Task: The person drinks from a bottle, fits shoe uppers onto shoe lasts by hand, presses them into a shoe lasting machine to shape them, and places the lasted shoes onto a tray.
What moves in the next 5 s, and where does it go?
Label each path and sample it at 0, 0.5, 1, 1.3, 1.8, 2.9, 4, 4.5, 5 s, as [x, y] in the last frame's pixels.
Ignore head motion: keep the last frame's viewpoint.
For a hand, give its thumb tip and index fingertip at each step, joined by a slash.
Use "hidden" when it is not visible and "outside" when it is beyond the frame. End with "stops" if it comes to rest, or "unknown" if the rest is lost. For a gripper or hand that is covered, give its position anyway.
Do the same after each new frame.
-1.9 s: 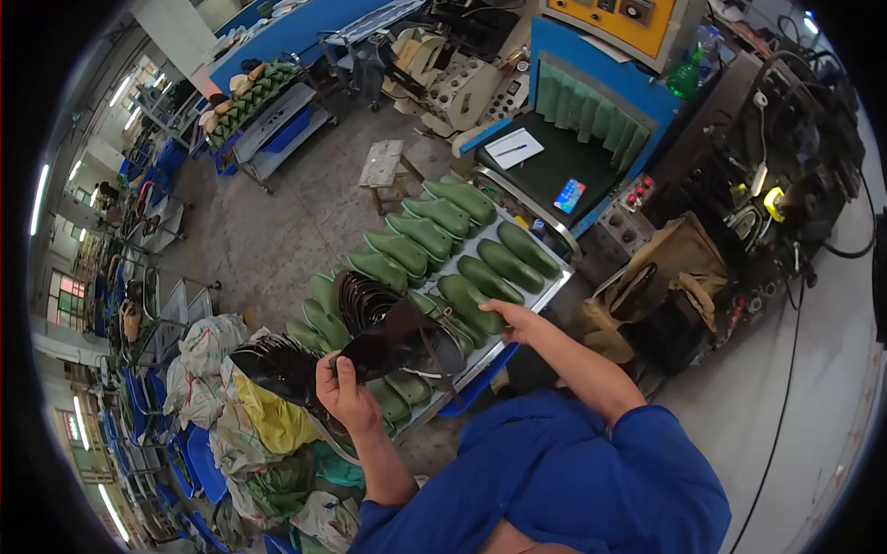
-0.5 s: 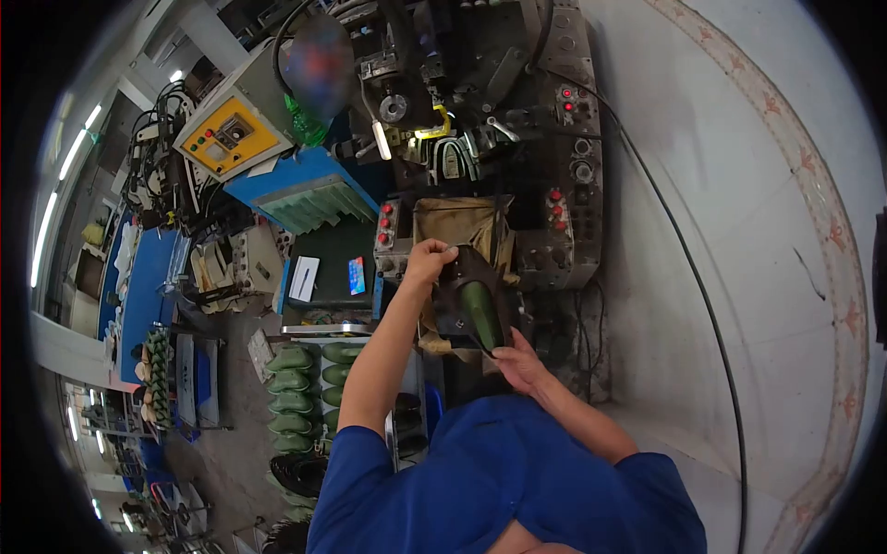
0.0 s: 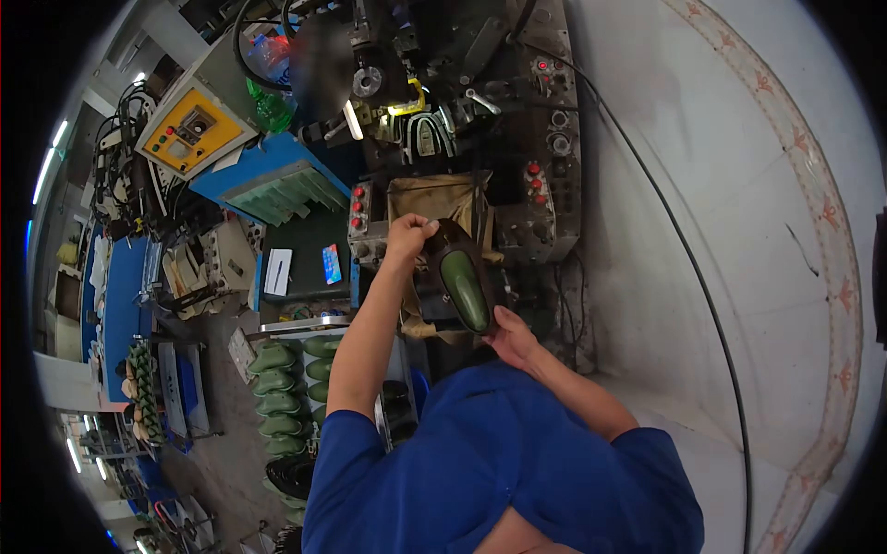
dark brown leather shoe upper: [452, 242] [450, 239] [457, 260] [449, 259] [439, 191] [424, 147] [422, 150] [418, 143] [418, 143]
green shoe last: [464, 288] [465, 285] [470, 313] [449, 311] [443, 246] [424, 175] [425, 168] stops
left hand: [437, 224]/[431, 227] [436, 222]/[429, 225] [434, 238]/[427, 237] [429, 242]/[423, 223] [422, 229]/[427, 220] [407, 160]/[412, 160] [427, 220]/[423, 220] [432, 263]/[425, 259] [428, 320]/[414, 316]
right hand: [498, 308]/[489, 310] [499, 305]/[496, 313] [502, 298]/[489, 290] [461, 296]/[453, 256] [446, 204]/[444, 202] [429, 129]/[423, 147] [448, 180]/[449, 163] [418, 218]/[424, 179] [405, 224]/[414, 186]

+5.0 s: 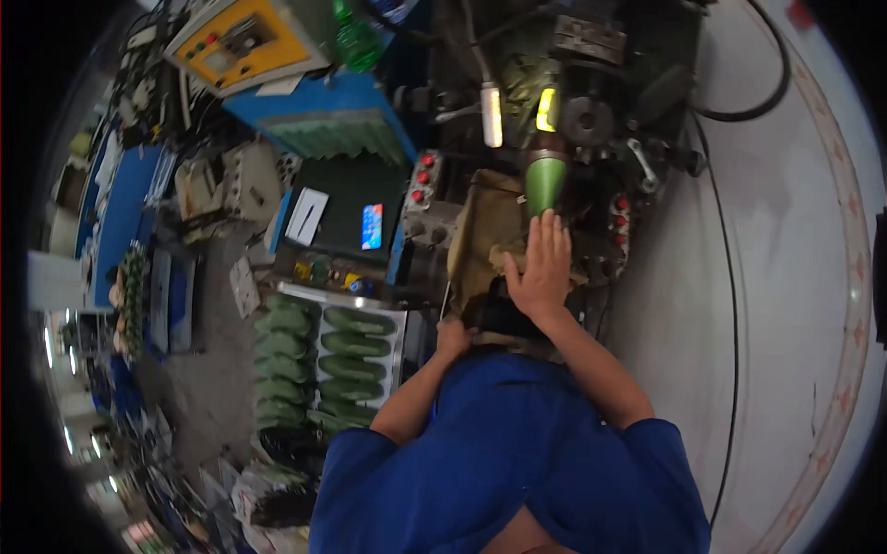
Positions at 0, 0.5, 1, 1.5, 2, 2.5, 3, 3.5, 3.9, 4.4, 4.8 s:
green last with dark upper fitted: hidden [458, 378] [414, 361] hidden hidden hidden hidden hidden hidden hidden hidden
dark brown leather shoe upper: hidden [317, 457] [317, 457] [317, 457] [317, 457] [314, 460] [308, 460] [285, 514] [293, 505] [296, 509] [306, 518]
left hand: [475, 329]/[458, 319] [443, 404]/[448, 403] [406, 367]/[410, 363] [460, 368]/[462, 365] [383, 456]/[366, 462] [348, 469]/[337, 467] [331, 477]/[331, 473] [282, 544]/[277, 535] [284, 537]/[277, 535] [283, 529]/[266, 525] [293, 536]/[280, 535]
right hand: [511, 255]/[538, 218] [505, 261]/[525, 224] [499, 258]/[514, 223] [496, 261]/[507, 231] [499, 264]/[510, 240] [453, 320]/[460, 301] [337, 465]/[317, 440] [330, 452]/[331, 439] [346, 430]/[352, 413] [380, 379]/[389, 365] [370, 382]/[369, 369]

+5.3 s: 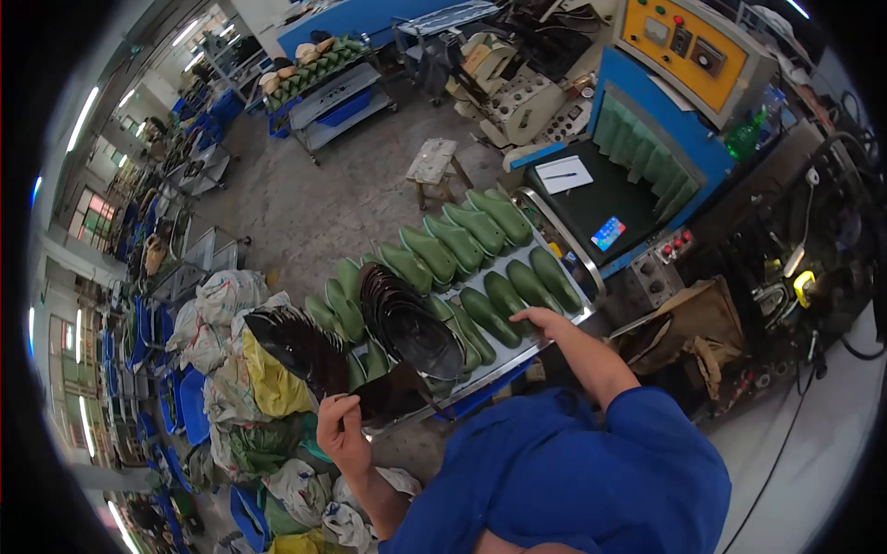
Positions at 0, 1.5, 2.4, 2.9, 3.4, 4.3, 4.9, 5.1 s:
dark brown leather shoe upper: [391, 393] [727, 378] [729, 369] [737, 381] [771, 404] [768, 375] [776, 311] [776, 309]
green shoe last: [507, 302] [704, 410] [707, 401] [709, 414] [746, 439] [742, 409] [759, 338] [765, 331]
left hand: [354, 404]/[351, 397] [735, 357]/[731, 355] [733, 348]/[729, 345] [749, 365]/[747, 361] [784, 391]/[791, 366] [746, 374]/[746, 358] [757, 314]/[756, 317] [764, 306]/[762, 310]
right hand: [511, 318]/[512, 321] [702, 439]/[702, 419] [698, 433]/[694, 430] [702, 436]/[698, 426] [757, 424]/[766, 405] [761, 394]/[762, 384] [779, 326]/[769, 321] [783, 319]/[773, 313]

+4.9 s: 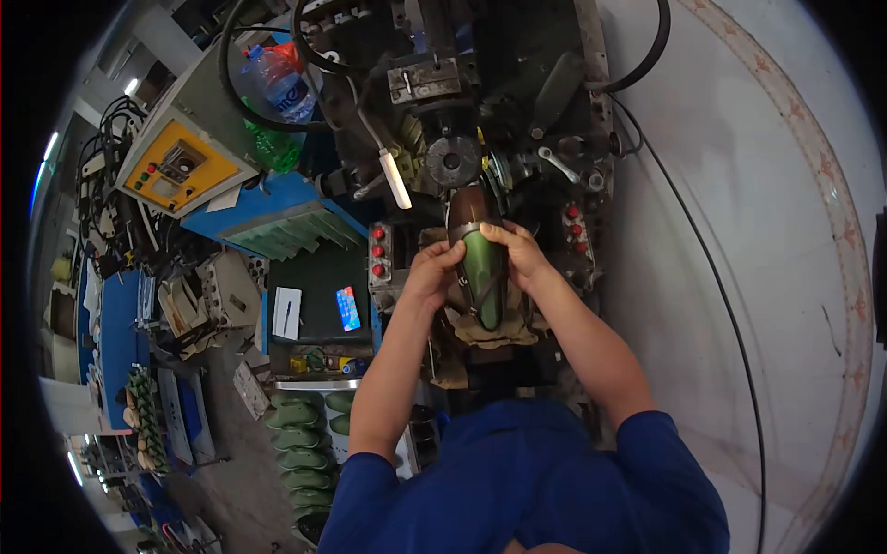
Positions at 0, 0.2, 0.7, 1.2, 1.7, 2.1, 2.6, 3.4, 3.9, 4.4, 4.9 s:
dark brown leather shoe upper: hidden hidden hidden hidden hidden hidden hidden [456, 465] [479, 514] hidden hidden
green shoe last: hidden hidden hidden hidden hidden hidden hidden [459, 453] [469, 511] hidden hidden
green shoe last: [482, 271] [481, 252] [481, 241] [483, 242] [481, 241] [476, 235] stops
left hand: [458, 244]/[465, 243] [457, 225]/[462, 226] [458, 210]/[466, 214] [456, 238]/[468, 239] [457, 237]/[462, 244] [453, 310]/[451, 302] [461, 340]/[460, 335] [471, 470]/[455, 460] [474, 512]/[476, 510] [463, 501]/[459, 498] [428, 534]/[417, 532]
right hand: [487, 226]/[480, 226] [485, 206]/[475, 210] [485, 190]/[475, 202] [508, 225]/[496, 231] [508, 228]/[499, 232] [521, 272]/[532, 262] [499, 297]/[511, 278] [490, 308]/[496, 292] [505, 327]/[516, 308] [555, 412]/[554, 398] [516, 438]/[510, 429]

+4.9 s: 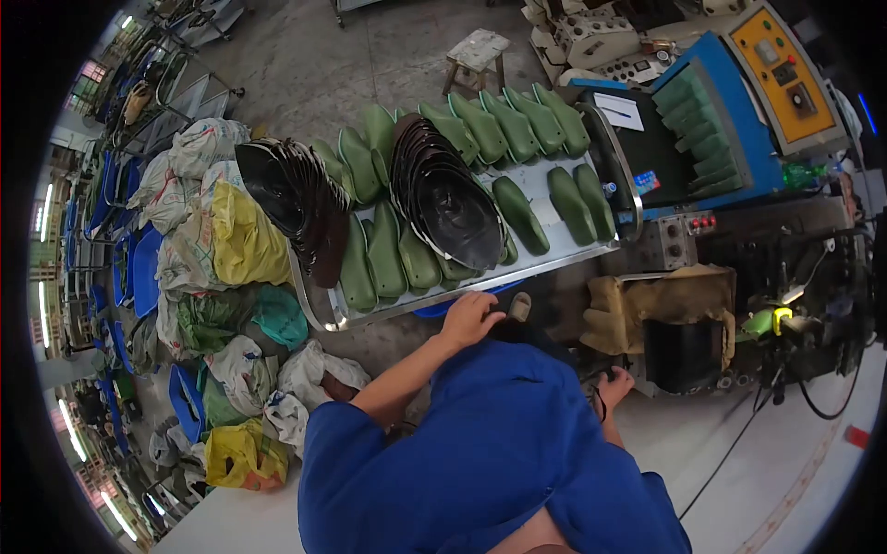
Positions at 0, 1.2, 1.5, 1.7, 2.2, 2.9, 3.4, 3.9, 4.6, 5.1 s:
dark brown leather shoe upper: [457, 219] [366, 183] [393, 192] [438, 214] [477, 218] [469, 277] [648, 339] [726, 407] [723, 356] [724, 355]
green shoe last: [570, 205] [570, 205] [570, 205] [570, 205] [570, 205] [572, 238] [684, 352] [704, 358] [695, 371] [695, 371]
left hand: [501, 318]/[494, 301] [321, 226]/[329, 216] [333, 241]/[338, 230] [385, 220]/[381, 206] [446, 220]/[437, 203] [446, 272]/[431, 253] [650, 324]/[651, 316] [751, 385]/[754, 377] [732, 338]/[727, 332] [731, 334]/[726, 330]
right hand: [605, 375]/[617, 368] [496, 212]/[499, 201] [529, 227]/[535, 218] [579, 242]/[592, 234] [584, 236]/[594, 233] [586, 252]/[578, 258] [661, 381]/[663, 372] [688, 394]/[683, 378] [681, 403]/[686, 392] [685, 404]/[681, 400]

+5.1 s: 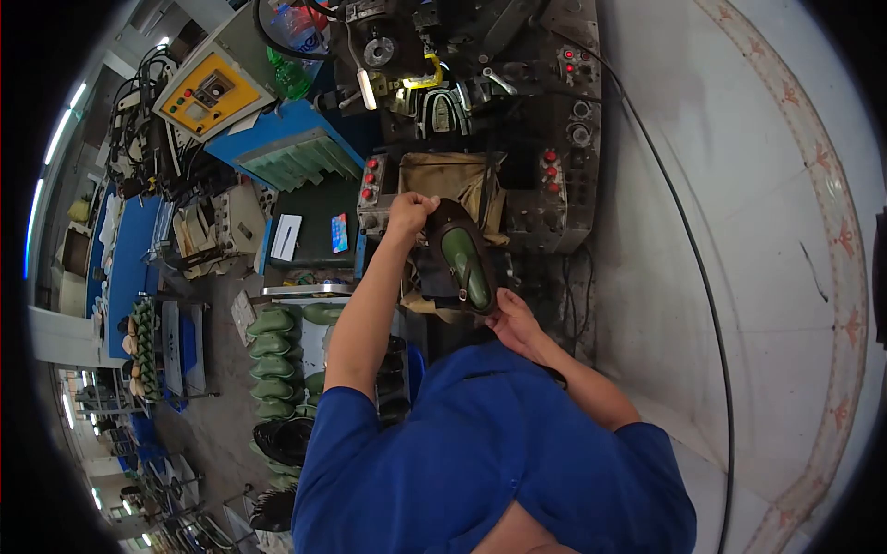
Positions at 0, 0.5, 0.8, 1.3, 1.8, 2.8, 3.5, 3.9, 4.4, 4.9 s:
dark brown leather shoe upper: [450, 222] [450, 230] [436, 233] [434, 168] [433, 116] [445, 125] [437, 118] stops
green shoe last: [466, 267] [462, 287] [439, 292] [440, 228] [434, 156] [442, 152] [436, 148] stops
left hand: [437, 198]/[430, 207] [429, 200]/[421, 208] [415, 209]/[410, 193] [423, 201]/[427, 195] [423, 137]/[425, 142] [424, 147]/[429, 155] [437, 204]/[432, 204] [429, 243]/[431, 237] [424, 282]/[422, 271] [311, 333]/[315, 341]
right hand: [501, 291]/[495, 296] [495, 284]/[487, 276] [453, 278]/[447, 230] [446, 190]/[447, 179] [446, 122]/[443, 130] [471, 142]/[460, 149] [486, 163]/[495, 160] [559, 273]/[562, 270] [546, 321]/[546, 324] [556, 317]/[556, 323]

